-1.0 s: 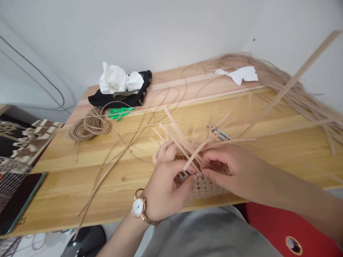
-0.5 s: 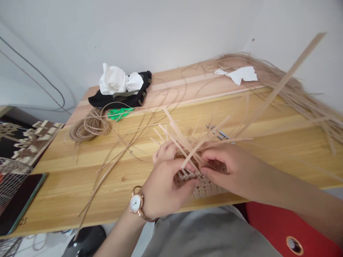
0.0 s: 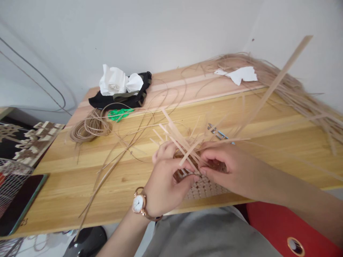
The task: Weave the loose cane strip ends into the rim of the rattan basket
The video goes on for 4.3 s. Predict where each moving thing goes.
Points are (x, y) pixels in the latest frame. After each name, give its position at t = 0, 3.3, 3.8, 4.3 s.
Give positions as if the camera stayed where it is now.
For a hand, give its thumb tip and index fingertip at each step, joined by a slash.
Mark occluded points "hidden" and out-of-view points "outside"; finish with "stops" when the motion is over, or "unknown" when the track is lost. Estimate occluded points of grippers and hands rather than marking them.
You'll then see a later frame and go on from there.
woven rattan basket: (197, 176) (192, 161) (186, 174) (187, 177)
left hand: (197, 175)/(198, 175) (156, 156)/(164, 147) (156, 167)/(163, 156) (158, 170)/(163, 158)

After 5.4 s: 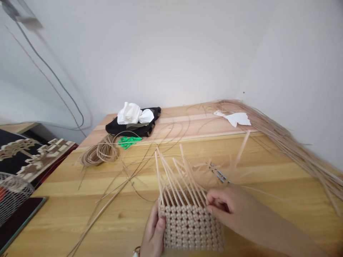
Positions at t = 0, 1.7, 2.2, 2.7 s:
woven rattan basket: (190, 224) hidden (195, 230) (192, 226)

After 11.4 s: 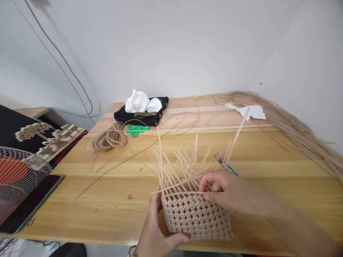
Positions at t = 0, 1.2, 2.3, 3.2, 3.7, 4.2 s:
woven rattan basket: (196, 213) (197, 219) (195, 220) (203, 224) (199, 207) (203, 199)
single cane strip: (190, 193) (191, 201) (187, 203) (192, 205) (190, 180) (184, 200)
left hand: (186, 237)/(160, 188) (185, 239)/(167, 197) (190, 242)/(168, 192) (197, 240)/(182, 204) (183, 188)/(180, 175) (181, 184)/(188, 198)
right hand: (206, 196)/(202, 196) (207, 200)/(210, 208) (202, 203)/(197, 206) (207, 204)/(202, 207) (202, 185)/(200, 193) (232, 169)/(229, 174)

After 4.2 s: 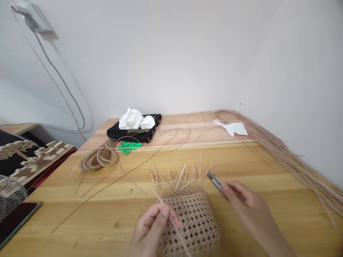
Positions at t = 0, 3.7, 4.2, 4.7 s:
blue thread snips: (218, 184) hidden hidden (264, 205)
single cane strip: (173, 223) hidden hidden (250, 196)
left hand: (169, 205)/(177, 220) (256, 189)/(252, 215) (257, 189)/(255, 216) (251, 184)/(256, 202)

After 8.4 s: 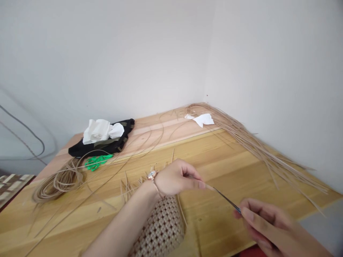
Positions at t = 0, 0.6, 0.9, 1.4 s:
blue thread snips: (232, 204) (225, 186) (227, 177) (207, 159)
single cane strip: (208, 187) (207, 172) (206, 170) (194, 165)
left hand: (207, 187)/(205, 190) (206, 170)/(205, 173) (205, 170)/(204, 172) (193, 166)/(194, 170)
right hand: (238, 205)/(245, 226) (228, 184)/(229, 196) (231, 177)/(229, 188) (207, 164)/(208, 162)

